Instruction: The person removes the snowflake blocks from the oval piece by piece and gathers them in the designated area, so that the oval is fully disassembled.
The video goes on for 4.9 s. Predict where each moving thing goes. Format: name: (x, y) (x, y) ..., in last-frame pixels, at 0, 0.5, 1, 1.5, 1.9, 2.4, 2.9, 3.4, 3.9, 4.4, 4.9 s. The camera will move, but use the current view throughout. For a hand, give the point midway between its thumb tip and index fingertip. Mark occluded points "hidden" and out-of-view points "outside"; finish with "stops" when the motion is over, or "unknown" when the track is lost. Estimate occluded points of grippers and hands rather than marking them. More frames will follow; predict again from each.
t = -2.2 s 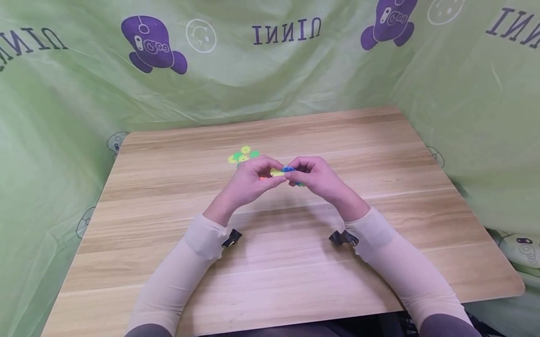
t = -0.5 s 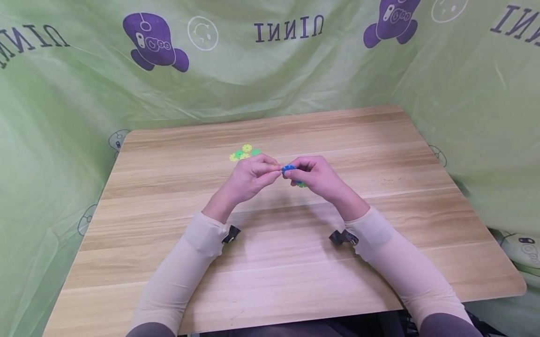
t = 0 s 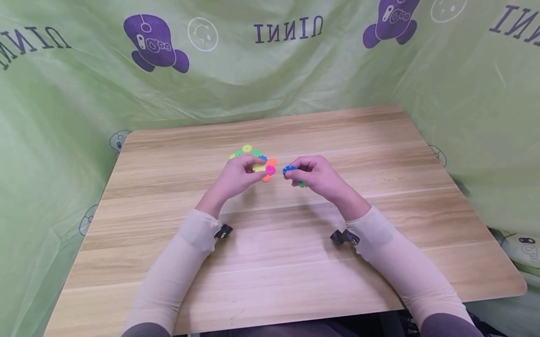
yellow snowflake block: (260, 168) (246, 176) (248, 181) hidden hidden hidden hidden hidden hidden hidden hidden
dark blue snowflake block: (289, 169) (290, 171) (290, 171) (289, 172) (288, 172) (288, 174) (284, 176) (276, 171) (276, 175) stops
green snowflake block: (302, 183) (303, 185) (303, 186) (302, 187) (300, 185) (299, 181) (298, 177) stops
left hand: (267, 169) (251, 180) (247, 178) (259, 176) (277, 177) (284, 178) (287, 181) (279, 174) (283, 179) stops

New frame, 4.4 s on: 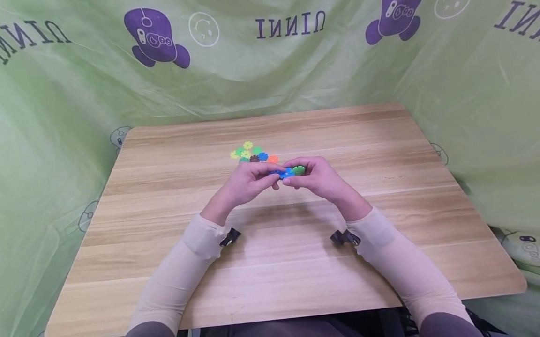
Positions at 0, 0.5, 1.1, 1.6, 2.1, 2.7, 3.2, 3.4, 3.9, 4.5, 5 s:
dark blue snowflake block: (278, 172) (278, 173) (277, 171) (270, 166) (262, 172) (254, 180) (253, 182) (253, 182) (253, 182) hidden hidden
left hand: (283, 176) (282, 178) (282, 177) (274, 167) (265, 168) (258, 177) (254, 173) (254, 172) (269, 169) (286, 176) (285, 173)

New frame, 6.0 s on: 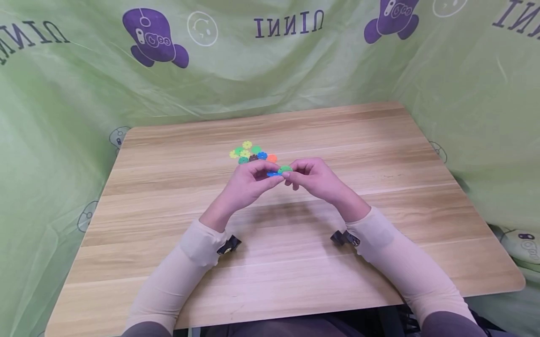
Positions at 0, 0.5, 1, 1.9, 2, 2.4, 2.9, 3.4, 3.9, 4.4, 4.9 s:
light blue snowflake block: (274, 173) (275, 176) (271, 174) (266, 173) (265, 173) (266, 187) stops
left hand: (283, 177) (282, 180) (283, 179) (275, 174) (274, 174) (266, 180) (264, 180) (267, 179) (277, 178) (283, 181) (278, 173)

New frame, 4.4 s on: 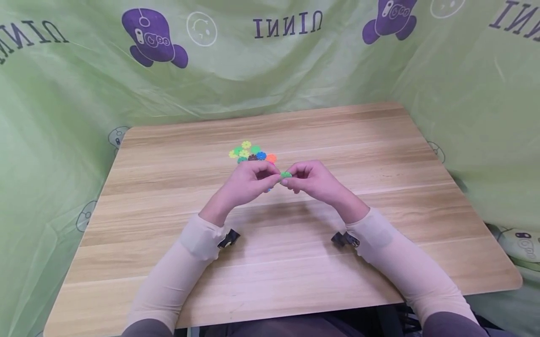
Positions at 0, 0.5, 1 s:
green snowflake block: (285, 175) (281, 172) (273, 167)
left hand: (282, 180) (276, 172) (270, 167)

